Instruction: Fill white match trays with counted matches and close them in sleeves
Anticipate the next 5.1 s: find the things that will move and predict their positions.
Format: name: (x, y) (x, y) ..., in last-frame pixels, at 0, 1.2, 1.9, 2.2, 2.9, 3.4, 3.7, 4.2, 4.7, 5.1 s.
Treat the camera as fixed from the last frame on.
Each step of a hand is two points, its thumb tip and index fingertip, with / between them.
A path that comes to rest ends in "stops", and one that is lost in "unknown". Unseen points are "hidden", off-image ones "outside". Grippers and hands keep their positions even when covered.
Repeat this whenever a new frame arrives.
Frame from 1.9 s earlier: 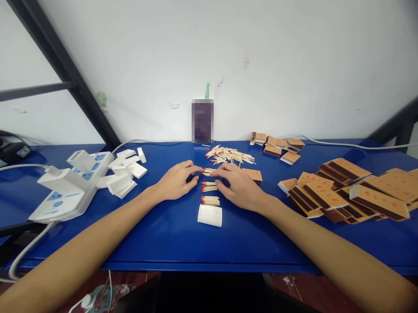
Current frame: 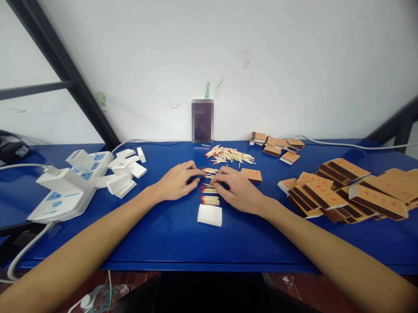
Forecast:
right hand: (215, 182)/(213, 190) (220, 177)/(213, 178) (220, 176)/(211, 172) (220, 177)/(210, 172) (219, 177)/(211, 175) (219, 178)/(213, 178) (218, 178)/(214, 180) stops

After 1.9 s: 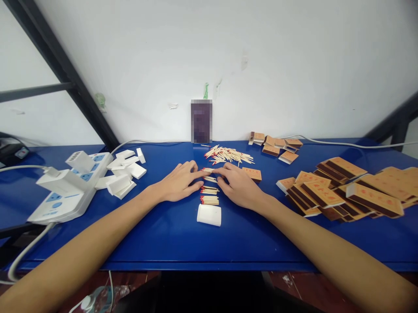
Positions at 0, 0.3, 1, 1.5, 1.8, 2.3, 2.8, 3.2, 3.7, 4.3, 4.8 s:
left hand: (203, 182)/(211, 174) (201, 178)/(207, 174) (199, 178)/(202, 177) (197, 179)/(201, 180) (196, 179)/(201, 179) (197, 180)/(201, 181) (196, 179)/(201, 178) (196, 177)/(202, 172) stops
right hand: (219, 176)/(210, 172) (219, 177)/(209, 172) (219, 177)/(210, 175) (218, 178)/(212, 178) (217, 178)/(213, 179) (216, 178)/(213, 180) (216, 178)/(214, 180) (215, 180)/(213, 182) (217, 176)/(209, 170) stops

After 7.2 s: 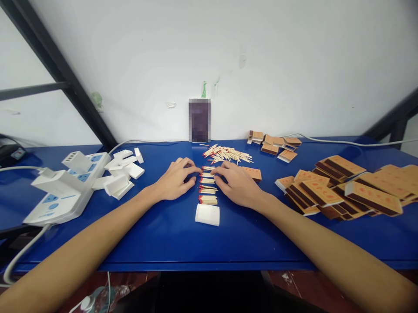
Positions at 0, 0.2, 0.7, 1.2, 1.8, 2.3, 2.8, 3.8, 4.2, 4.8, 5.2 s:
right hand: (215, 175)/(211, 175) (215, 175)/(211, 181) (215, 176)/(207, 170) (215, 175)/(208, 173) (215, 176)/(208, 174) (216, 176)/(209, 174) (215, 177)/(209, 175) (209, 179)/(201, 176) (209, 180)/(199, 179) (207, 202)/(199, 178) (205, 199)/(199, 180)

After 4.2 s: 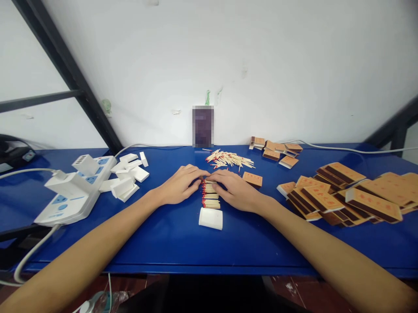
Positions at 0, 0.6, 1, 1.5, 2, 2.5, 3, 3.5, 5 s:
white match tray: (211, 219) (211, 219) (211, 219) (211, 219) (211, 219) (211, 219) (205, 210) (204, 203) (206, 203)
bunch of red-tipped matches: (210, 193) (210, 193) (209, 192) (210, 187) (211, 187) (212, 188) (215, 185) (216, 179) (208, 201)
left hand: (200, 182)/(211, 177) (201, 184)/(211, 178) (201, 183)/(212, 179) (206, 195)/(212, 179) (206, 191)/(212, 179) (207, 194)/(213, 181) (207, 220)/(208, 207) (206, 217)/(204, 200) (210, 218)/(198, 200)
right hand: (213, 184)/(203, 183) (211, 206)/(203, 182) (208, 203)/(203, 184) (209, 190)/(206, 186) (210, 191)/(204, 186) (210, 191)/(205, 189) (214, 187)/(208, 186) (217, 180)/(211, 179) (210, 205)/(206, 202)

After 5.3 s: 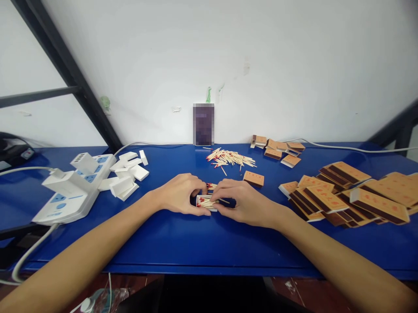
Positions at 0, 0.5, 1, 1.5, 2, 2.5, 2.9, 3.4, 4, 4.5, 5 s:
small bunch of red-tipped matches: (211, 187) (211, 187) (212, 187) (216, 187) (221, 187) (219, 188) (221, 188) (220, 188) (222, 188) (220, 188) (217, 188)
left hand: (210, 217)/(203, 199) (207, 213)/(198, 198) (203, 214)/(196, 199) (207, 217)/(205, 197) (210, 210)/(215, 209) (214, 210)/(217, 209) (215, 214)/(219, 199) (216, 208)/(212, 208) (205, 202)/(219, 198) (202, 193)/(200, 192) (204, 191)/(202, 192)
right hand: (214, 204)/(209, 206) (222, 195)/(216, 196) (221, 196)/(222, 200) (217, 190)/(211, 188) (218, 190)/(214, 191) (218, 189)/(214, 190) (218, 189)/(215, 191) (219, 189)/(214, 190) (218, 190)/(214, 191) (213, 202)/(208, 196) (209, 210)/(207, 203)

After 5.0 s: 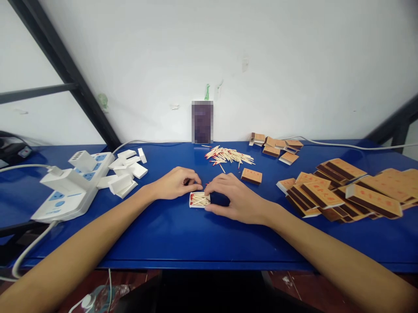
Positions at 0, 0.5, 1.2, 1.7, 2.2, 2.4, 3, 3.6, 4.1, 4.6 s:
white match tray: (200, 200) (202, 207) (208, 202) (207, 203) (205, 192) (203, 188) (202, 190) (203, 193) (204, 195) (204, 199)
bunch of red-tipped matches: (200, 200) (202, 206) (208, 201) (207, 202) (205, 191) (203, 187) (201, 189) (203, 192) (202, 194) (204, 198)
left hand: (202, 188)/(201, 189) (202, 192)/(201, 192) (202, 196)/(197, 198) (209, 212)/(205, 200) (205, 198)/(206, 185) (206, 198)/(205, 184) (203, 198)/(202, 189) (202, 199)/(203, 192) (205, 197)/(204, 197) (204, 199)/(205, 196)
right hand: (207, 206)/(206, 200) (212, 213)/(206, 200) (217, 211)/(217, 201) (220, 189)/(219, 182) (219, 185)/(215, 186) stops

